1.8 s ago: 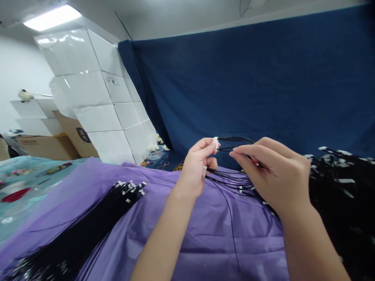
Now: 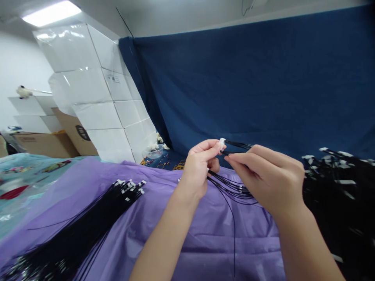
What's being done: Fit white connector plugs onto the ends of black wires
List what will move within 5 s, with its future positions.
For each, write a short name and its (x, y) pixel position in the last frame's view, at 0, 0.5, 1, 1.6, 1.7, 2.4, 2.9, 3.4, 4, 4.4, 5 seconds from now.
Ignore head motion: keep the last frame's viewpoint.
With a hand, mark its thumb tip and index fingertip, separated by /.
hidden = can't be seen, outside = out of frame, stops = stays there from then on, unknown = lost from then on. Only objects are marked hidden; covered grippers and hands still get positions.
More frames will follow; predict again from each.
black wire bundle with white plugs: (242, 147) (243, 147) (242, 146) (239, 136) (238, 134) (217, 126) (216, 127) (214, 130) (235, 135) (245, 135) (247, 134)
left hand: (225, 143)/(224, 149) (225, 143)/(225, 148) (224, 143)/(225, 149) (204, 135)/(207, 139) (200, 134)/(204, 138) (186, 139)/(187, 139) (182, 138)/(182, 142) (174, 133)/(175, 137) (198, 132)/(199, 137) (205, 133)/(206, 139) (212, 136)/(208, 139)
right hand: (236, 158)/(233, 163) (236, 158)/(233, 164) (235, 157)/(233, 163) (240, 157)/(239, 146) (238, 159)/(236, 148) (235, 163)/(233, 161) (230, 184)/(216, 190) (252, 144)/(250, 145) (313, 126)/(297, 140) (238, 155)/(239, 156) (238, 154)/(239, 156)

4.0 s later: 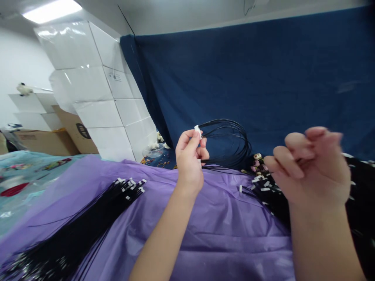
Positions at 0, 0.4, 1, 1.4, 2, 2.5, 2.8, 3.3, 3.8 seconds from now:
black wire bundle with white plugs: (237, 134) (247, 134) (249, 133) (249, 133) (248, 132) (247, 137) (246, 138) stops
left hand: (200, 131)/(200, 136) (207, 132)/(208, 137) (214, 134)/(210, 138) (211, 133)/(210, 137) (212, 133)/(210, 137) (220, 137)/(218, 141) (221, 136)/(218, 142) (225, 138)/(222, 146) (224, 139)/(222, 147)
right hand: (316, 125)/(299, 139) (240, 154)/(241, 155) (240, 153)/(241, 155) (237, 157)/(239, 160) (237, 152)/(237, 157) (240, 151)/(241, 153) (234, 153)/(232, 152) (232, 154)/(231, 157) (231, 155)/(229, 158)

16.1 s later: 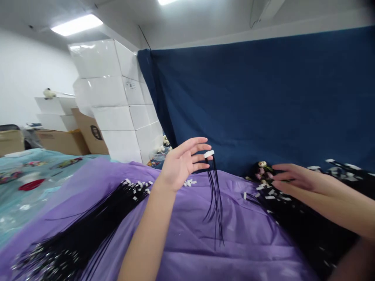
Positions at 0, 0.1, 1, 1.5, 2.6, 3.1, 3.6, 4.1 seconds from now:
black wire bundle with white plug: (215, 194) (228, 198) (239, 196) (233, 190) (232, 168) (247, 160) (248, 160) (250, 161)
left hand: (194, 141)/(206, 140) (209, 145)/(219, 144) (223, 158)/(218, 143) (224, 157)/(219, 141) (205, 145)/(203, 144) (198, 172)/(193, 171) (196, 171)/(192, 171) (195, 137)/(195, 138)

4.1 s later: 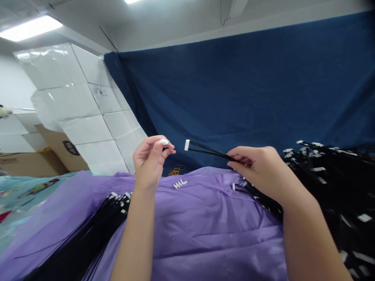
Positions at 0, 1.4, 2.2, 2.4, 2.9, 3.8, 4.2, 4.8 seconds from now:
black wire bundle with white plug: (225, 156) (226, 195) (214, 200) (215, 199) (212, 199) (202, 202) (204, 202) (203, 208)
small white connector plug: (165, 142) (208, 164) (207, 158) (204, 159) (199, 157) (193, 157) (195, 160) (199, 165)
left hand: (164, 142)/(166, 142) (210, 163)/(210, 165) (202, 157)/(210, 163) (207, 160)/(210, 160) (201, 153)/(204, 157) (194, 150)/(197, 157) (197, 153)/(198, 161) (202, 158)/(201, 169)
right hand: (231, 163)/(226, 159) (213, 168)/(213, 173) (214, 164)/(213, 168) (211, 165)/(211, 170) (207, 175)/(206, 181) (218, 156)/(213, 161) (249, 127)/(241, 135) (203, 170)/(198, 158)

